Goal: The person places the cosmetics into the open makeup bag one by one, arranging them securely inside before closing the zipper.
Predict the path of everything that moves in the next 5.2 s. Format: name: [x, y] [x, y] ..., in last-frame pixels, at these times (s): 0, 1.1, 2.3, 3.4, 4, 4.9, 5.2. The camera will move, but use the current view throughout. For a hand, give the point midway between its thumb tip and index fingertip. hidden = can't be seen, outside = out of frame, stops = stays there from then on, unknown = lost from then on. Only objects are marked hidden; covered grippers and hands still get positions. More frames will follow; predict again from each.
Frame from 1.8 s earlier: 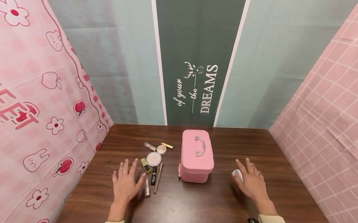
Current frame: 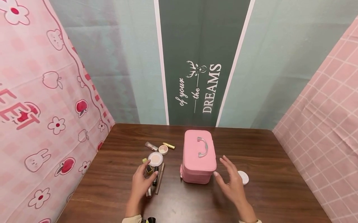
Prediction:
left hand: [156, 169] [156, 159] [158, 158] stops
right hand: [222, 168] [202, 162] [194, 165] [196, 165] [200, 165] [209, 161] [212, 158]

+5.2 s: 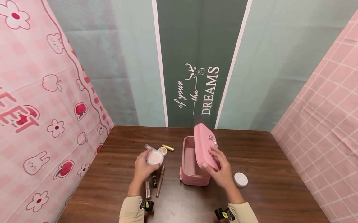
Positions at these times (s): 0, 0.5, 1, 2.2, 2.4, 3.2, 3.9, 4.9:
pink makeup case: [200, 156] [201, 156] [201, 157] [207, 156] [208, 156] stops
large round powder compact: [155, 158] [158, 158] [159, 158] [169, 158] [171, 157] [179, 153] [186, 148] [194, 146]
left hand: [158, 158] [161, 159] [163, 159] [173, 158] [175, 157] [183, 153] [190, 148] [197, 146]
right hand: [211, 160] [215, 160] [219, 154] [233, 161] [236, 162] [238, 162] stops

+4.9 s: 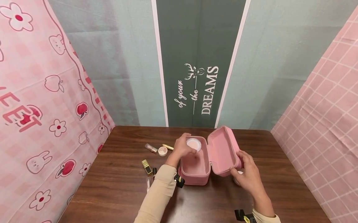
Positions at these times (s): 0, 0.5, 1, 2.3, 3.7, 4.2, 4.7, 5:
large round powder compact: [194, 145] [196, 144] [198, 145] [197, 154] stops
left hand: [197, 145] [200, 145] [202, 146] [203, 151] [187, 162] [180, 161] [169, 163] [166, 162]

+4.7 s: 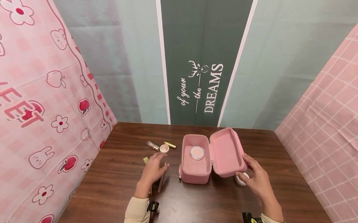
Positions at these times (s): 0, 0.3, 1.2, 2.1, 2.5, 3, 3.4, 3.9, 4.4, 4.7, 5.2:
small round concealer pot: [164, 149] [164, 149] [164, 149] [164, 149] [165, 148] [166, 149] [166, 149] [165, 147] [166, 148] [168, 148] [173, 146]
left hand: [171, 161] [167, 161] [168, 153] [169, 149] [170, 148] [170, 149] [170, 150] [170, 148] [171, 148] [173, 147] [178, 145]

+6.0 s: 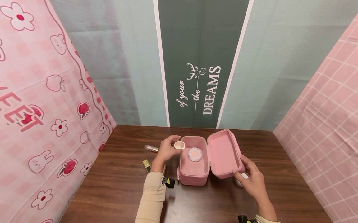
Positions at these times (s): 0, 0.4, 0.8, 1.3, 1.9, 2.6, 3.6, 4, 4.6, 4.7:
small round concealer pot: [179, 146] [183, 145] [188, 144] [191, 144] [194, 144] [196, 144] [196, 152] stops
left hand: [184, 145] [187, 144] [193, 144] [196, 144] [199, 144] [201, 144] [202, 146] [203, 150] [193, 155] [192, 156]

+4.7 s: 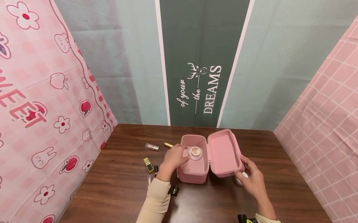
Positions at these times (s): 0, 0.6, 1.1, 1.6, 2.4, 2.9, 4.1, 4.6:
clear and silver lip gloss tube: [149, 183] [149, 183] [149, 183] [149, 183] [151, 185] [150, 178] [156, 167] [163, 161]
left hand: [192, 154] [178, 159] [166, 166] [163, 173] [154, 181] [152, 180] [158, 168] [165, 163]

